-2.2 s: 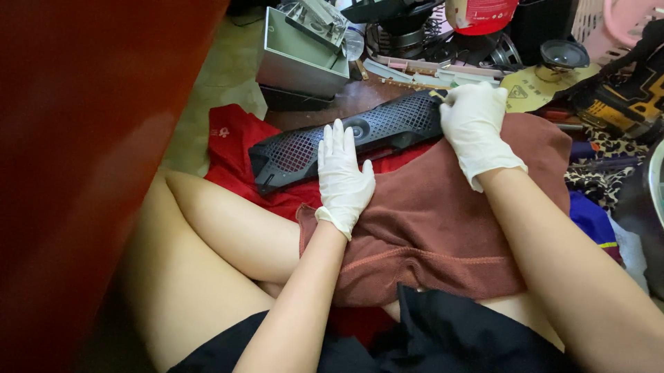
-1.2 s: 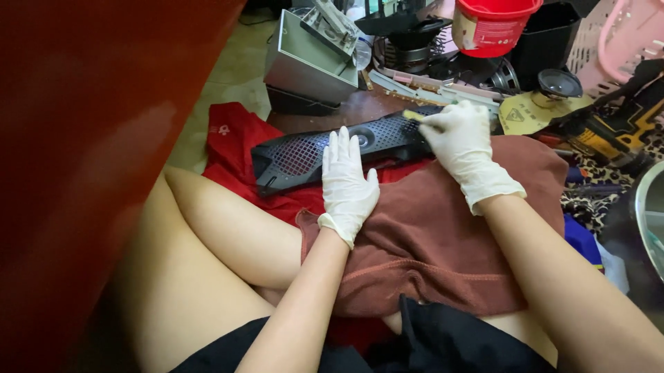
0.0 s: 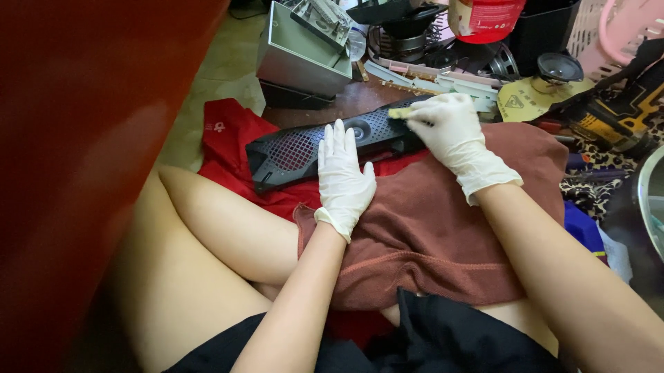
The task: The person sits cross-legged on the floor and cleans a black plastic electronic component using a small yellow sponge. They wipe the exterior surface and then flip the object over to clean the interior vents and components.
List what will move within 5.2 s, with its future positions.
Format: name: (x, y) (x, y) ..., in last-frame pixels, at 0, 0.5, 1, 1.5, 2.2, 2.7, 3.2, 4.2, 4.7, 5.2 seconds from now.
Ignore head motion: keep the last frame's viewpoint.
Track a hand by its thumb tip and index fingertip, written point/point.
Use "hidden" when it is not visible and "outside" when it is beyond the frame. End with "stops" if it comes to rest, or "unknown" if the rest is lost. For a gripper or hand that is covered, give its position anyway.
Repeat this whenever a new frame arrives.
black plastic speaker grille panel: hidden (361, 135) (356, 137) (354, 131) (355, 100) (356, 96) (333, 111) (334, 139) (327, 144) (327, 142)
small yellow sanding pad: (400, 113) (422, 106) (423, 108) (449, 105) (464, 87) (464, 85) (465, 80) (386, 120) (389, 122) (385, 125)
right hand: (408, 122)/(406, 119) (424, 117)/(427, 112) (429, 115)/(432, 112) (448, 113)/(449, 117) (463, 95)/(467, 97) (463, 93)/(466, 94) (463, 88)/(466, 88) (401, 127)/(398, 121) (395, 128)/(395, 122) (388, 133)/(388, 131)

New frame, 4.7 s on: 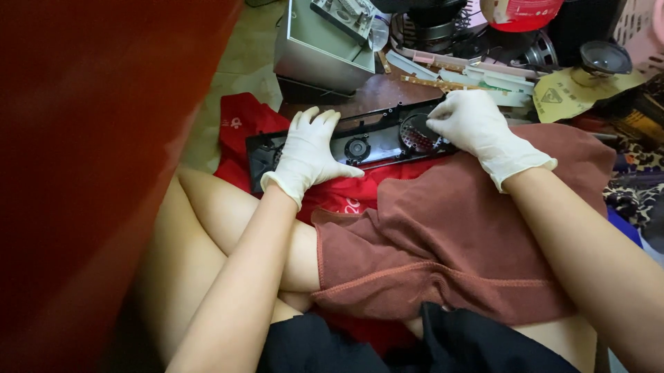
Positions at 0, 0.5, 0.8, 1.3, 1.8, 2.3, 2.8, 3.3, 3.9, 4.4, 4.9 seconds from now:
small yellow sanding pad: (424, 121) (420, 125) (417, 127) (413, 130) (412, 130) (411, 130) hidden hidden hidden hidden (416, 121)
right hand: (431, 128)/(431, 121) (423, 133)/(423, 131) (423, 129)/(421, 127) (424, 134)/(424, 134) (432, 111)/(433, 113) (421, 134)/(420, 133) (427, 122)/(429, 119) (420, 131)/(420, 129) (423, 129)/(422, 126) (430, 118)/(434, 118) (428, 127)/(427, 127)

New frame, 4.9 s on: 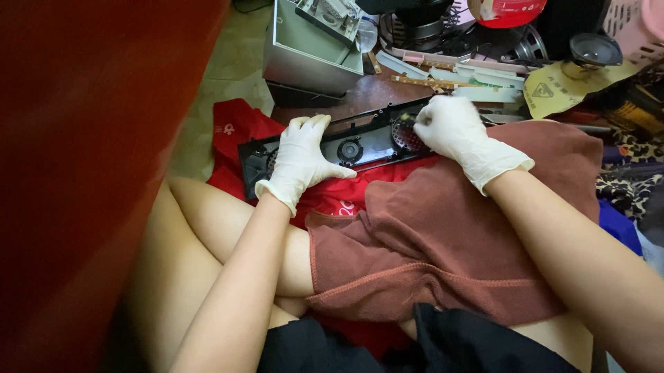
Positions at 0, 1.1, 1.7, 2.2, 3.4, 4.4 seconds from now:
small yellow sanding pad: (409, 120) (387, 112) (385, 117) (397, 133) (380, 143) (384, 134)
left hand: (355, 176)/(329, 118) (383, 105)/(370, 133) (370, 114)/(369, 118) (281, 121)/(270, 105) (335, 191)/(309, 118) (336, 187)/(314, 128)
right hand: (421, 126)/(421, 126) (396, 124)/(396, 116) (400, 113)/(404, 93) (410, 131)/(411, 128) (389, 140)/(392, 138) (388, 136)/(395, 133)

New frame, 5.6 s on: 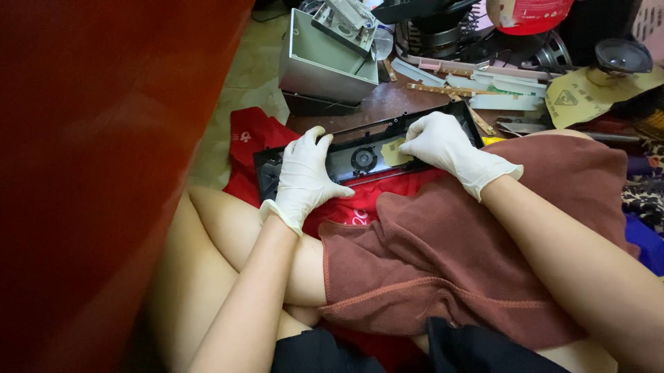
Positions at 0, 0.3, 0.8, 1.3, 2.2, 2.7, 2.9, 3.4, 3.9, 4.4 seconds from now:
black plastic speaker grille panel: (364, 154) (365, 155) (364, 155) (363, 155) (350, 158) stops
small yellow sanding pad: (395, 152) (398, 152) (394, 153) (398, 148) (369, 158) (375, 156) (369, 155) stops
right hand: (403, 151)/(406, 148) (402, 150)/(406, 147) (401, 156)/(404, 153) (406, 149)/(409, 147) (377, 159)/(381, 155) (382, 159)/(389, 155) (378, 161)/(383, 157) (380, 161)/(387, 154) stops

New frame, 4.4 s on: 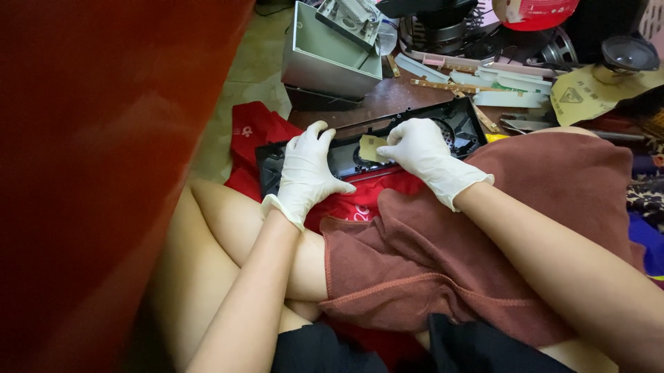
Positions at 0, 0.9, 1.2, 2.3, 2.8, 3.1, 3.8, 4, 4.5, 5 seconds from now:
small yellow sanding pad: (372, 148) (374, 141) (375, 139) (377, 128) (375, 131) (375, 131) (373, 146) (375, 135) (375, 132) (376, 142)
right hand: (383, 156)/(389, 148) (380, 147)/(389, 142) (384, 144)/(390, 137) (383, 138)/(394, 130) (383, 141)/(393, 133) (381, 140)/(392, 132) (380, 153)/(388, 144) (380, 146)/(392, 136) (378, 143)/(392, 136) (382, 149)/(392, 142)

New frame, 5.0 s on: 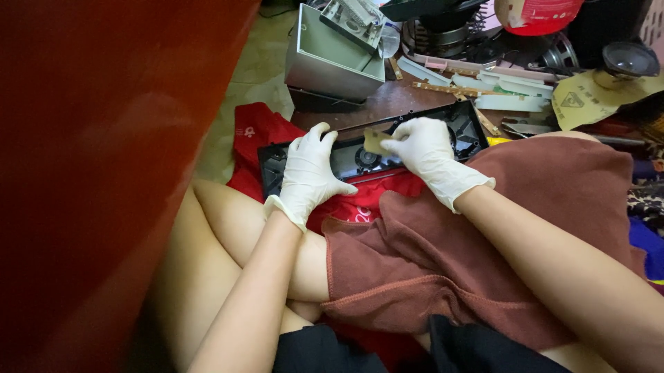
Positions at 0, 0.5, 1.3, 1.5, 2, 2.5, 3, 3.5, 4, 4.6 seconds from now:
black plastic speaker grille panel: (367, 154) (366, 153) (366, 157) (368, 154) (365, 156) (368, 154) (364, 155) (348, 146) (330, 147) (341, 146)
small yellow sanding pad: (377, 142) (383, 141) (361, 141) (361, 132) (362, 141) (366, 136) (364, 135) (343, 161) (336, 158) (343, 161)
left hand: (355, 194)/(335, 135) (355, 195)/(334, 134) (355, 194)/(335, 132) (356, 193)/(336, 131) (355, 193)/(335, 131) (351, 194)/(320, 112) (344, 194)/(320, 128) (346, 193)/(320, 132) (344, 194)/(319, 138) (347, 193)/(321, 139)
right hand: (383, 149)/(393, 142) (392, 147)/(400, 138) (370, 147)/(377, 139) (369, 140)/(378, 131) (372, 147)/(379, 141) (376, 145)/(383, 137) (379, 144)/(382, 135) (351, 163)/(354, 159) (342, 163)/(346, 157) (352, 163)/(355, 158)

